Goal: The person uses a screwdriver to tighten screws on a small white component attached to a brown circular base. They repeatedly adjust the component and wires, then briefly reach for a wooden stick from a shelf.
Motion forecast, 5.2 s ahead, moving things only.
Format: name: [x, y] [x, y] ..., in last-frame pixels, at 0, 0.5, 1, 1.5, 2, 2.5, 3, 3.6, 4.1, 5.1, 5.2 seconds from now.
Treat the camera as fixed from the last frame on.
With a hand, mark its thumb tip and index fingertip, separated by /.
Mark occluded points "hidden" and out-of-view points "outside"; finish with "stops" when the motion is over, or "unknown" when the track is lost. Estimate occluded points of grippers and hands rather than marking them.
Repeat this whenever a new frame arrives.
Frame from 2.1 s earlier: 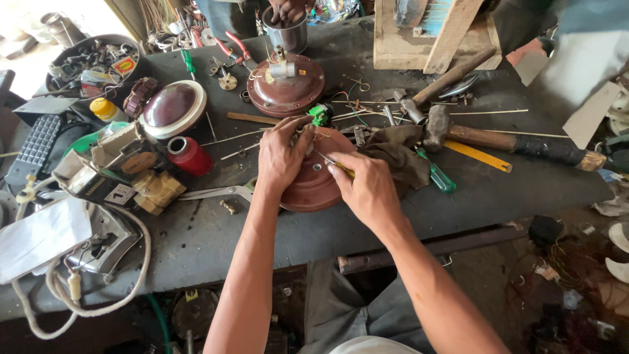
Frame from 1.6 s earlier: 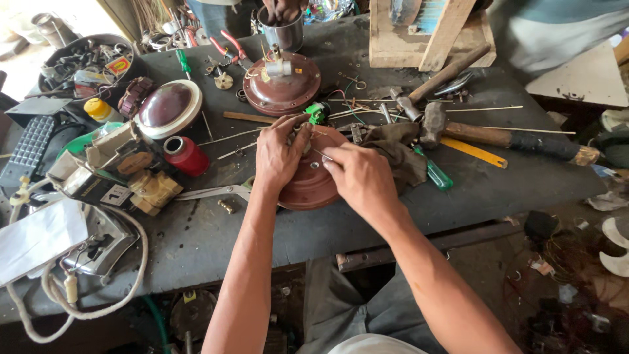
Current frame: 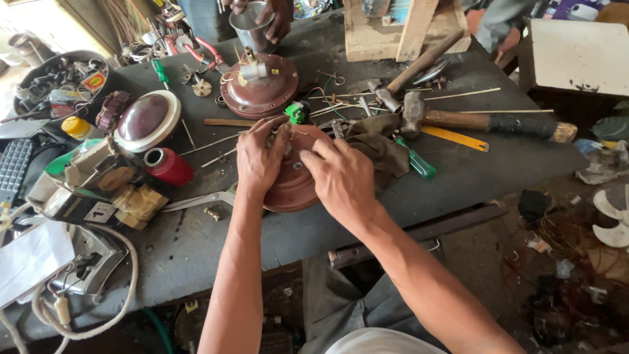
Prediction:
yellow-handled screwdriver: hidden [313, 161] [317, 164] [308, 161] [308, 159] [332, 164] [322, 143] [302, 135] [298, 143] stops
white cylindrical capacitor with bracket: hidden hidden hidden hidden hidden [273, 139] [265, 133] [266, 132] [272, 128] stops
left hand: [287, 126]/[286, 117] [288, 126]/[285, 117] [287, 127]/[286, 117] [287, 126]/[286, 116] [288, 126]/[286, 116] [288, 125]/[287, 117] [282, 123]/[282, 112] [280, 131]/[281, 113] [279, 134]/[282, 112] [282, 131]/[275, 111] [282, 131]/[274, 111]
right hand: [310, 162]/[306, 153] [310, 167]/[309, 153] [310, 164]/[305, 148] [307, 163]/[311, 156] [311, 163]/[313, 155] [327, 168]/[327, 152] [310, 144]/[307, 128] [294, 144]/[294, 131] [296, 148]/[292, 134] stops

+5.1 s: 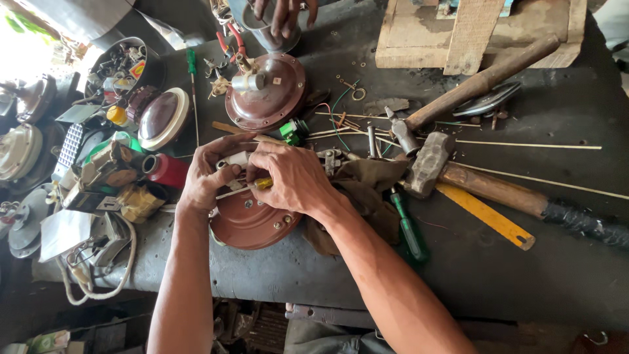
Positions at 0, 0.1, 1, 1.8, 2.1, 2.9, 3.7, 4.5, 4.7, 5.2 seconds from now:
yellow-handled screwdriver: [257, 185] [256, 184] [255, 179] [277, 139] [284, 129] [288, 219] [282, 245] [281, 241] [267, 248] [264, 247]
reddish-brown round fan motor housing: [253, 205] [252, 204] [251, 204] [255, 203] [264, 215] [253, 226] [249, 228] [244, 229] [242, 229] [239, 230]
white cylindrical capacitor with bracket: [234, 162] [233, 162] [234, 162] [228, 172] [234, 185] [242, 221] [248, 228] [247, 227] [246, 230] [246, 232]
left hand: [235, 174]/[252, 137] [236, 174]/[251, 137] [236, 171]/[249, 136] [245, 174]/[245, 141] [257, 188]/[251, 155] [262, 214]/[218, 187] [265, 220]/[215, 192] [262, 219]/[211, 193] [265, 225]/[209, 195] [266, 228]/[208, 199]
right hand: [255, 187]/[258, 176] [255, 187]/[258, 177] [249, 187]/[249, 170] [264, 143]/[267, 128] [289, 133]/[275, 117] [299, 230]/[300, 213] [287, 261]/[289, 235] [291, 257]/[282, 231] [278, 259]/[267, 239] [277, 258]/[263, 243]

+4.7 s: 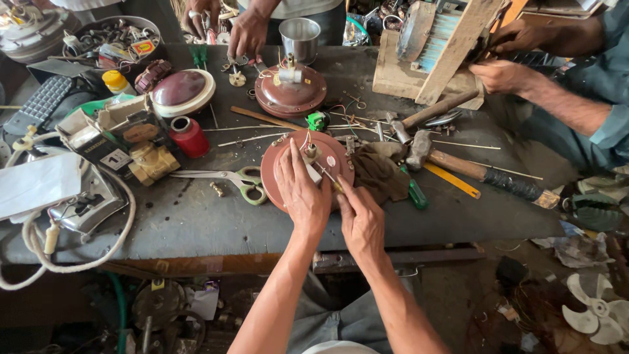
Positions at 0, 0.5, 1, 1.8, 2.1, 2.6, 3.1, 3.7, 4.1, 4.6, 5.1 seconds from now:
white cylindrical capacitor with bracket: [313, 173] [313, 174] [313, 174] [306, 170] [305, 169] [304, 169] [304, 168] [304, 163] stops
left hand: [324, 172]/[290, 139] [326, 174]/[291, 141] [326, 175]/[291, 140] [321, 180]/[284, 140] [319, 178]/[281, 138] [320, 177]/[282, 138] [318, 177]/[282, 137] [320, 170]/[280, 132] [315, 173]/[281, 133] [316, 173]/[280, 133] [314, 173]/[279, 128]
right hand: [341, 194]/[340, 174] [343, 192]/[340, 175] [338, 184]/[338, 172] [338, 189]/[336, 175] [338, 188]/[335, 174] [335, 188]/[334, 173] [335, 186]/[334, 173] [335, 183]/[330, 166] [331, 181]/[331, 164] [329, 176]/[329, 165] [327, 177]/[331, 154]

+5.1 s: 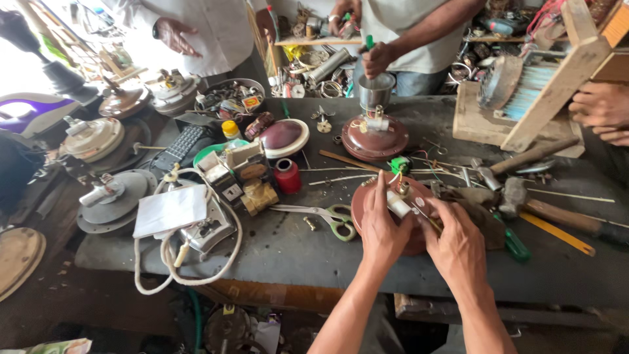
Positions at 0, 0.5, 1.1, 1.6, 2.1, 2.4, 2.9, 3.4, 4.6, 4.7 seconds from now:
white cylindrical capacitor with bracket: [397, 205] [397, 205] [396, 203] [394, 202] [394, 200] [386, 193] [391, 200] [377, 188] [382, 201] [382, 201]
left hand: [409, 216]/[377, 172] [412, 214]/[373, 174] [409, 215]/[377, 175] [406, 213]/[379, 171] [404, 211]/[385, 166] [397, 203]/[381, 161] [398, 208]/[390, 164] [388, 193]/[388, 161] [402, 208]/[393, 171] [401, 209]/[393, 170]
right hand: [425, 220]/[429, 198] [427, 211]/[433, 189] [423, 219]/[437, 192] [425, 228]/[428, 202] [412, 203]/[418, 194] [409, 202]/[415, 198] [411, 204]/[417, 198] [409, 203]/[418, 198] [411, 207]/[419, 203] [410, 208]/[421, 203]

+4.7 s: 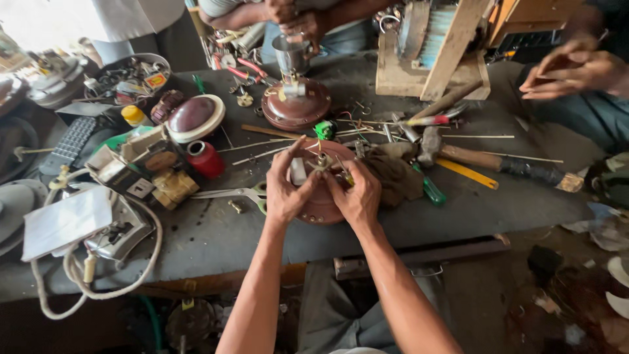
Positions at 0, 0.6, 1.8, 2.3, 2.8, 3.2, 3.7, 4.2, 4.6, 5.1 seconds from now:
yellow-handled screwdriver: [348, 177] [349, 176] [362, 172] [233, 213] [300, 198] [363, 184] [355, 182] [356, 176] [345, 173] [348, 176]
white cylindrical capacitor with bracket: [298, 171] [297, 171] hidden [301, 157] [310, 149] stops
left hand: [318, 177]/[303, 137] [318, 173]/[295, 133] [332, 173]/[304, 136] [333, 176]/[306, 145] [324, 180]/[300, 145] stops
right hand: [328, 174]/[337, 166] [335, 170]/[341, 166] [345, 162]/[348, 159] [246, 210]/[246, 209] [287, 193]/[274, 174] [365, 190]/[365, 180] [358, 185]/[359, 175] [357, 175]/[357, 169] [344, 175]/[346, 166] [344, 185]/[336, 172]

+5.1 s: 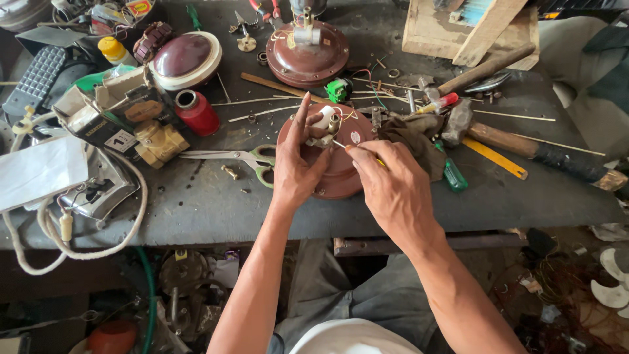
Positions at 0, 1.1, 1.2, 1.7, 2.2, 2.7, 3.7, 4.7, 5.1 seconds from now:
right hand: [359, 165]/[351, 149] [357, 160]/[357, 141] [355, 160]/[359, 136] [355, 159]/[362, 139] [362, 163]/[367, 149] [355, 162]/[358, 148] [355, 162]/[354, 146] [351, 160]/[350, 148] [350, 161]/[348, 140]

